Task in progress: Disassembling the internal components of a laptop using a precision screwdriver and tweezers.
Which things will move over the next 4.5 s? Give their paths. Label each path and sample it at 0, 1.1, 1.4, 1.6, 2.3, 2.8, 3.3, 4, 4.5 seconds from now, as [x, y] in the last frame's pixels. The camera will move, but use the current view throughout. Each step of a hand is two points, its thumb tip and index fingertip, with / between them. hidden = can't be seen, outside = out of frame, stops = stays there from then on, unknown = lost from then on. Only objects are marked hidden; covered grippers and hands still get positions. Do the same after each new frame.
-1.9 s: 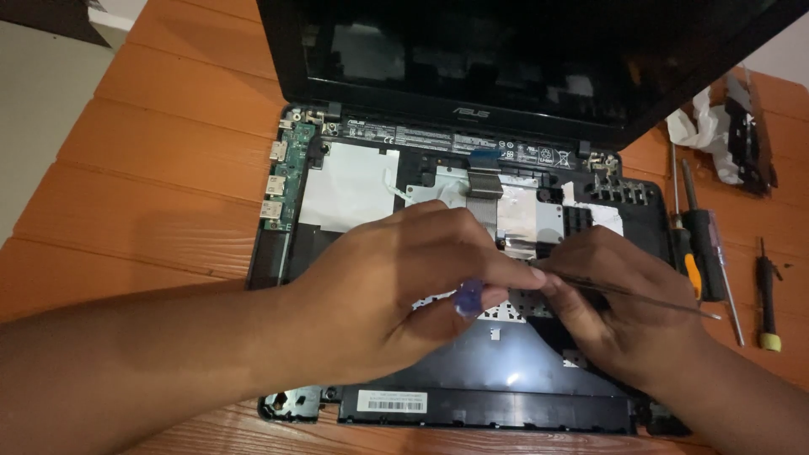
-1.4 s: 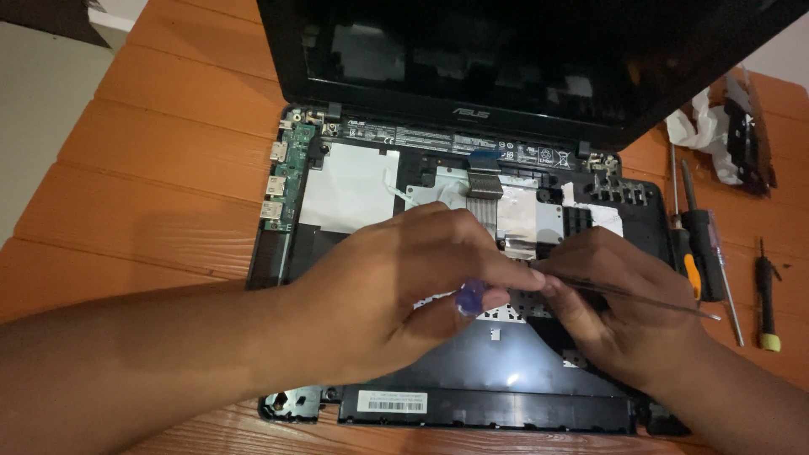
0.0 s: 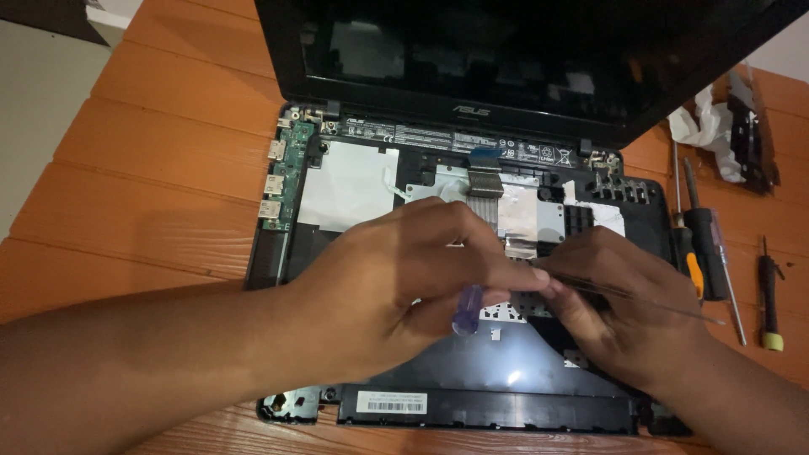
purple-handled precision screwdriver: [469, 308] [461, 276] [473, 268] [473, 267] [463, 263] [468, 287] stops
metal tweezers: [622, 294] [623, 300] [623, 299] [622, 299] [618, 326] [617, 321] [612, 323] [625, 323] [613, 336]
left hand: [486, 289]/[538, 285] [496, 289]/[535, 258] [492, 291]/[535, 256] [491, 292]/[535, 256] [480, 279]/[536, 247] [491, 303]/[537, 270] [492, 298]/[540, 263] [494, 304]/[541, 273] [496, 303]/[533, 278]
right hand: [550, 280]/[542, 272] [547, 282]/[540, 271] [544, 285]/[540, 274] [545, 284]/[541, 272] [533, 306]/[529, 297] [533, 305]/[528, 288] [529, 303]/[525, 300] [546, 298]/[542, 291] [534, 308]/[530, 301]

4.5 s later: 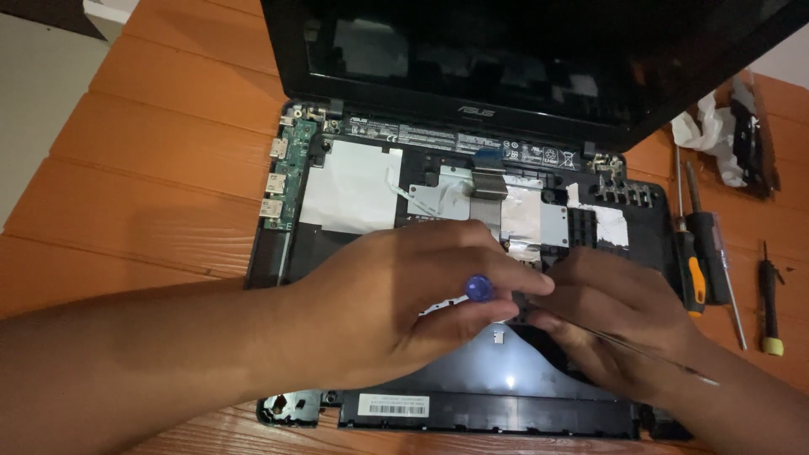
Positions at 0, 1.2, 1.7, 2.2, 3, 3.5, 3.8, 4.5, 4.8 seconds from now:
left hand: [504, 308]/[542, 283] [502, 303]/[542, 280] [508, 319]/[544, 295] [507, 320]/[543, 288] [504, 315]/[549, 293] [503, 315]/[546, 289] [503, 308]/[547, 283] [505, 309]/[548, 282] [508, 326]/[550, 290]
right hand: [539, 312]/[535, 305] [532, 320]/[522, 301] [538, 309]/[542, 306] [539, 316]/[533, 318] [533, 321]/[532, 314] [537, 317]/[529, 323] [537, 317]/[530, 315] [536, 324]/[532, 311] [543, 317]/[539, 317]

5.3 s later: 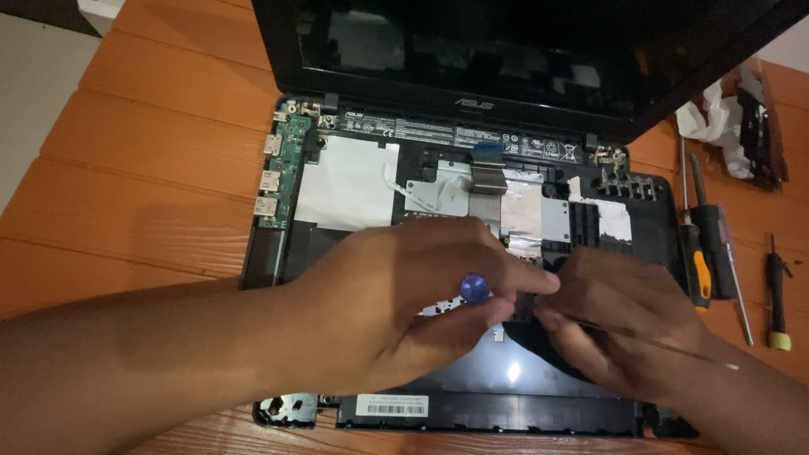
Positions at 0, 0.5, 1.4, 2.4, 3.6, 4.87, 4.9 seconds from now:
purple-handled precision screwdriver: [474, 289] [482, 289] [488, 317] [489, 330] [479, 328] [489, 316] [490, 319]
metal tweezers: [629, 334] [630, 335] [625, 352] [645, 282] [617, 369] stops
left hand: [502, 310]/[550, 282] [501, 313]/[550, 287] [504, 331]/[546, 305] [513, 353]/[552, 312] [510, 346]/[555, 309] [505, 338]/[552, 299] [504, 337]/[552, 301]
right hand: [546, 315]/[549, 316] [543, 314]/[543, 312] [528, 325]/[545, 335] [555, 300]/[560, 316] [520, 336]/[546, 340] [525, 332]/[540, 340] [525, 332]/[543, 340]

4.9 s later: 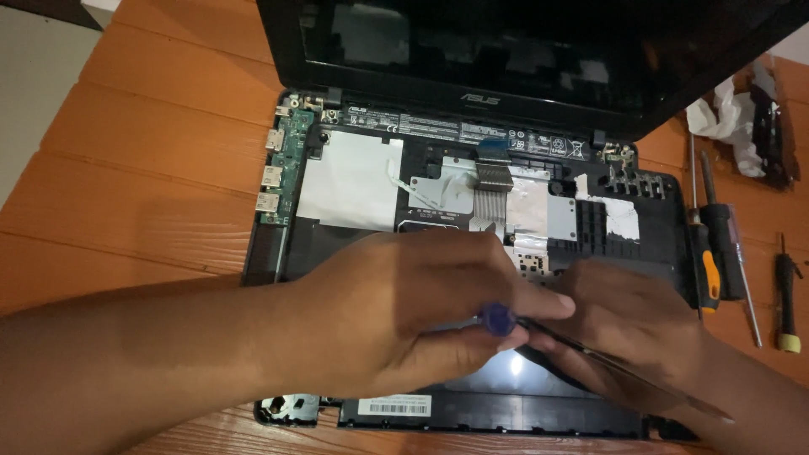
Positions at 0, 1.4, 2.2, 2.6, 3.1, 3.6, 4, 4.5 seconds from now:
purple-handled precision screwdriver: [497, 320] [493, 348] [478, 246] [470, 253] [470, 259] [473, 262] stops
metal tweezers: [624, 369] [628, 373] [677, 245] [665, 281] [648, 300] [639, 317] [631, 318] [659, 289]
left hand: [511, 339]/[561, 302] [522, 364]/[565, 317] [502, 285]/[555, 249] [504, 291]/[554, 259] [502, 295]/[551, 263] [503, 298]/[549, 266] stops
right hand: [531, 333]/[549, 341] [533, 339]/[548, 341] [599, 252]/[587, 273] [575, 285]/[597, 322] [560, 292]/[571, 306] [557, 301]/[565, 309] [555, 298]/[563, 305] [568, 290]/[566, 310]

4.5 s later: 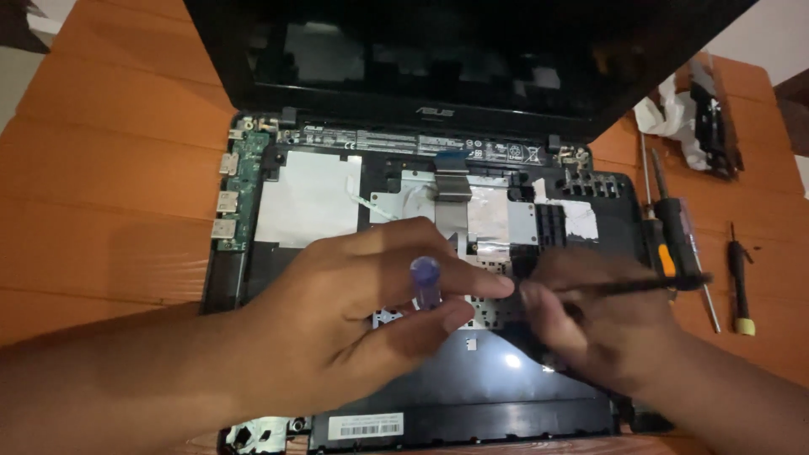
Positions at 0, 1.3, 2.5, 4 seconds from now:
purple-handled precision screwdriver: [426, 282] [424, 306] [430, 322] [421, 313]
metal tweezers: [616, 288] [606, 308] [601, 317] [600, 319]
left hand: [458, 316]/[502, 281] [471, 329]/[509, 286] [478, 350]/[517, 292] [461, 325]/[469, 329]
right hand: [531, 295]/[533, 314] [526, 297]/[532, 308] [520, 301]/[525, 306] [518, 298]/[512, 299]

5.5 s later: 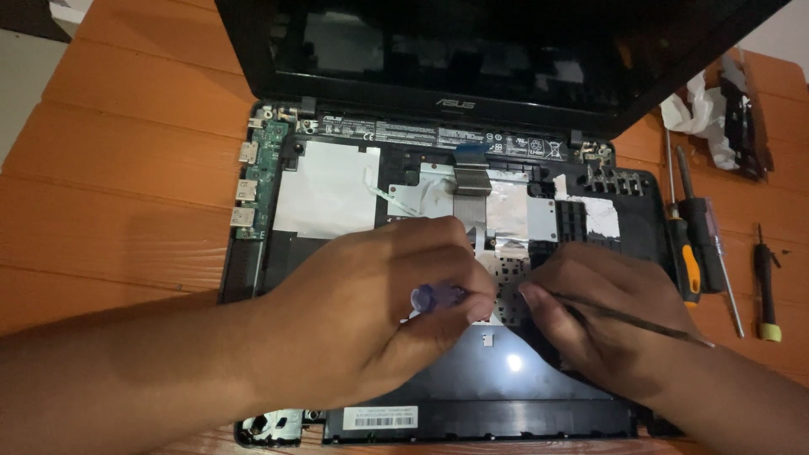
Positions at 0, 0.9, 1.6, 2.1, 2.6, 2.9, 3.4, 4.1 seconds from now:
purple-handled precision screwdriver: [439, 297] [421, 236] [424, 238] [429, 253] [431, 255] [431, 258] [432, 262] [433, 264]
metal tweezers: [616, 316] [592, 360] [610, 310] [616, 301] [595, 358] stops
left hand: [481, 305]/[478, 308] [476, 261]/[475, 291] [474, 261]/[479, 288] [476, 277]/[489, 292] [481, 277]/[490, 296] [481, 279]/[491, 294] [483, 286]/[494, 294] [486, 289]/[492, 297]
right hand: [534, 289]/[536, 297] [515, 322]/[530, 308] [534, 300]/[536, 312] [536, 292]/[535, 313] [515, 315]/[542, 321] [523, 322]/[527, 310] [519, 315]/[539, 312] [522, 313]/[544, 314]

